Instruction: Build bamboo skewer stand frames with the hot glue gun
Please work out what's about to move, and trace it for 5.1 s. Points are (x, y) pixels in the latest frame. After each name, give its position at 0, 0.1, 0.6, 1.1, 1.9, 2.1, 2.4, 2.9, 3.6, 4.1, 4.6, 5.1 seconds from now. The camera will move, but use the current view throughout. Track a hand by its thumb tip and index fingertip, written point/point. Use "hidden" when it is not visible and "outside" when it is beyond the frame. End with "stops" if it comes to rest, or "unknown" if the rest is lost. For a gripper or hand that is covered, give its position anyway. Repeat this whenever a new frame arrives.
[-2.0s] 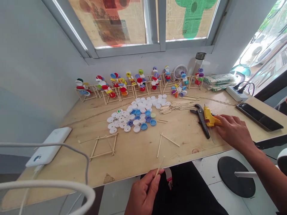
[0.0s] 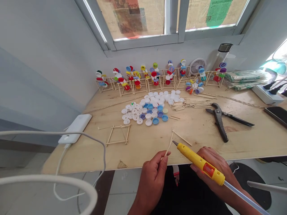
yellow hot glue gun: (200, 164) (201, 164) (201, 164) (202, 164) (212, 172) (211, 174) (208, 175) (197, 173) (196, 172) (196, 173) (221, 172) (209, 180)
bamboo skewer piece: (168, 149) (168, 150) (168, 150) (169, 149) (161, 144) (160, 143) (162, 142) (160, 140) (160, 138) (159, 140) (161, 139) (170, 140)
left hand: (169, 157)/(171, 154) (169, 157)/(172, 154) (169, 157)/(171, 153) (169, 156)/(172, 153) (164, 146)/(167, 144) (163, 144)/(164, 145) (165, 143)/(165, 144) (161, 137)/(163, 137) (162, 137)/(164, 138) (161, 138)/(163, 138) (163, 138)/(164, 140) (173, 136)/(173, 138)
right hand: (193, 165)/(197, 168) (193, 165)/(198, 168) (193, 165)/(198, 168) (194, 163)/(199, 167) (198, 172)/(204, 176) (198, 173)/(204, 178) (198, 177)/(203, 181) (189, 173)/(196, 177) (188, 171)/(197, 177) (189, 173)/(198, 178) (204, 171)/(207, 171) (202, 178)/(201, 175)

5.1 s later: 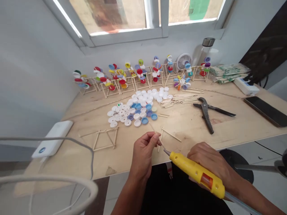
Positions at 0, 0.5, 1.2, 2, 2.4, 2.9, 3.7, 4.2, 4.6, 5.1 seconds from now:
yellow hot glue gun: (196, 174) (280, 117) (217, 112) (218, 116) stops
bamboo skewer piece: (158, 140) (157, 139) (155, 165) (164, 145) (166, 146) (168, 147) (165, 145) stops
left hand: (160, 135)/(161, 137) (161, 138)/(160, 144) (158, 157)/(155, 165) (164, 148)/(164, 155) (162, 148)/(164, 153) (165, 147)/(165, 151) (153, 152)/(158, 147) (155, 151)/(160, 148) stops
right hand: (190, 173)/(189, 170) (253, 121)/(256, 111) (221, 116)/(222, 114) (200, 145)/(195, 141) (168, 142)/(168, 146) (174, 143)/(173, 148) (171, 142)/(171, 146) stops

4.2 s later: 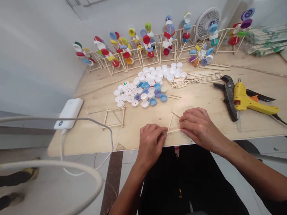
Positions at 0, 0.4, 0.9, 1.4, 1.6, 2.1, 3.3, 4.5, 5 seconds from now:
bamboo skewer piece: (174, 131) (175, 131) (174, 131) (175, 131) (177, 130) (180, 130) (184, 127) stops
left hand: (163, 134)/(169, 132) (164, 135)/(169, 133) (164, 134)/(169, 134) (168, 134)/(171, 132) (173, 133)/(175, 132) (174, 131)/(177, 132) (174, 130)/(177, 132) unknown
right hand: (182, 128)/(182, 132) (182, 128)/(182, 132) (180, 128)/(181, 132) (180, 129)/(181, 132) (180, 129)/(182, 132) (184, 127)/(183, 126) (199, 130)/(196, 129) stops

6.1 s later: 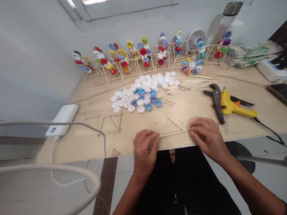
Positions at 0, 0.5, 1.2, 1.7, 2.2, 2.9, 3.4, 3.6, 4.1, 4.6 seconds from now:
bamboo skewer piece: (173, 133) (173, 133) (173, 133) (172, 133) (174, 134) (168, 135) (140, 130) (134, 124) (126, 123) (134, 123)
V-shaped bamboo skewer frame: (170, 125) (170, 125) (170, 124) (170, 124) (171, 126) (162, 129) (132, 129) (125, 123) (117, 124) (125, 125)
left hand: (157, 139)/(160, 136) (158, 141)/(162, 138) (159, 144)/(163, 136) (158, 144)/(163, 136) (154, 142)/(157, 136) (161, 139)/(161, 141) (135, 136)/(137, 135) (130, 131)/(131, 127) (122, 130)/(124, 129) (132, 133)/(134, 130)
right hand: (193, 132)/(190, 132) (192, 131)/(188, 130) (191, 136)/(184, 133) (191, 135)/(183, 133) (195, 136)/(188, 132) (199, 141)/(194, 134) (197, 141)/(191, 135) (196, 141)/(191, 136) (195, 140)/(190, 135) (185, 114)/(180, 111)

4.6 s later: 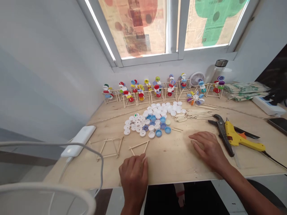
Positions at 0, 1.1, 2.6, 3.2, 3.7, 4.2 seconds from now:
left hand: (144, 159)/(146, 156) (177, 129)/(177, 131) (177, 149)/(183, 150) (175, 154)/(181, 155) stops
right hand: (193, 142)/(189, 139) (184, 120)/(182, 118) (200, 113)/(200, 116) (199, 124)/(198, 126) (197, 112)/(198, 115) (200, 113)/(200, 116)

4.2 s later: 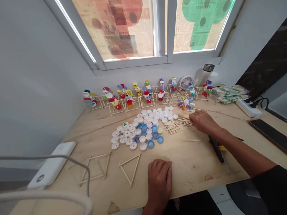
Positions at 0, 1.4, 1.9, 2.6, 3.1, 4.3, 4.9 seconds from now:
bamboo skewer piece: hidden (173, 180) (173, 190) (176, 201) (178, 205) (172, 179) (173, 175)
left hand: (167, 168)/(173, 167) (168, 176)/(177, 180) (169, 185)/(177, 190) (170, 194)/(182, 204) (176, 196)/(184, 208) (170, 175)/(169, 182) (175, 187)/(176, 195)
right hand: (191, 120)/(192, 123) (182, 193)/(180, 195) (183, 206)/(177, 204) outside outside (180, 191)/(179, 198) (179, 188)/(176, 196)

